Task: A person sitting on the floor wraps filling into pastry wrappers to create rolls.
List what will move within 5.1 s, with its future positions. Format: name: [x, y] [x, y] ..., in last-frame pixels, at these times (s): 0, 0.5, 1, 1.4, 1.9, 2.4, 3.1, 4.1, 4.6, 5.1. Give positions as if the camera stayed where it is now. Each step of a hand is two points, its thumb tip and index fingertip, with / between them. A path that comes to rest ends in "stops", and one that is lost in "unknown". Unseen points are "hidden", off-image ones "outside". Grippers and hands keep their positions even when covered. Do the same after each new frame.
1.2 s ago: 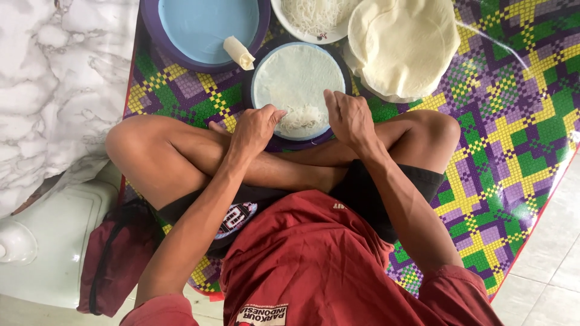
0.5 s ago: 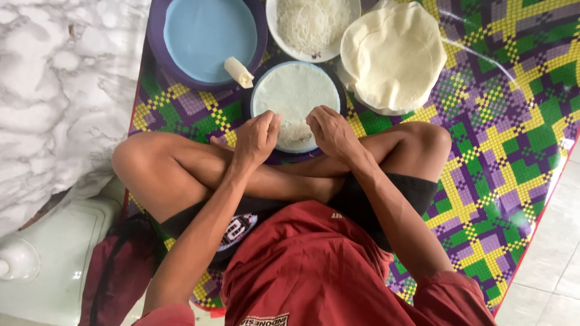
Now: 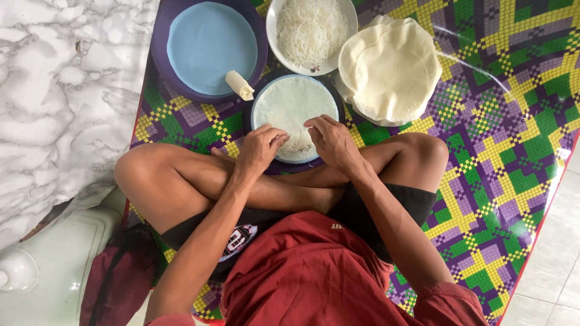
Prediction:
left hand: [287, 138]/[285, 135] [284, 133]/[290, 123] [288, 126]/[274, 152] [301, 111]/[302, 102] [306, 84]/[309, 79] [305, 92]/[306, 68] [299, 133]/[300, 130] [290, 143]/[289, 138] [290, 147]/[280, 143] [292, 147]/[290, 134]
right hand: [312, 128]/[305, 125] [320, 124]/[315, 134] [308, 125]/[320, 139] [324, 108]/[317, 102] [324, 66]/[326, 64] [324, 83]/[322, 83] [309, 133]/[305, 131] [310, 139]/[304, 138] [319, 135]/[308, 128] [306, 148]/[300, 136]

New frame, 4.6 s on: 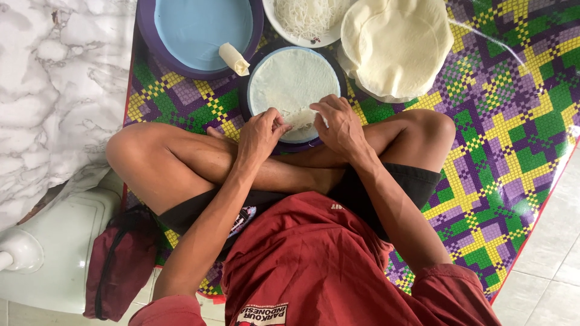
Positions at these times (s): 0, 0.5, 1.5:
left hand: [290, 127]/[280, 124] [293, 127]/[290, 114] [284, 124]/[280, 116]
right hand: [321, 114]/[309, 107] [307, 128]/[300, 116] [321, 103]/[310, 101]

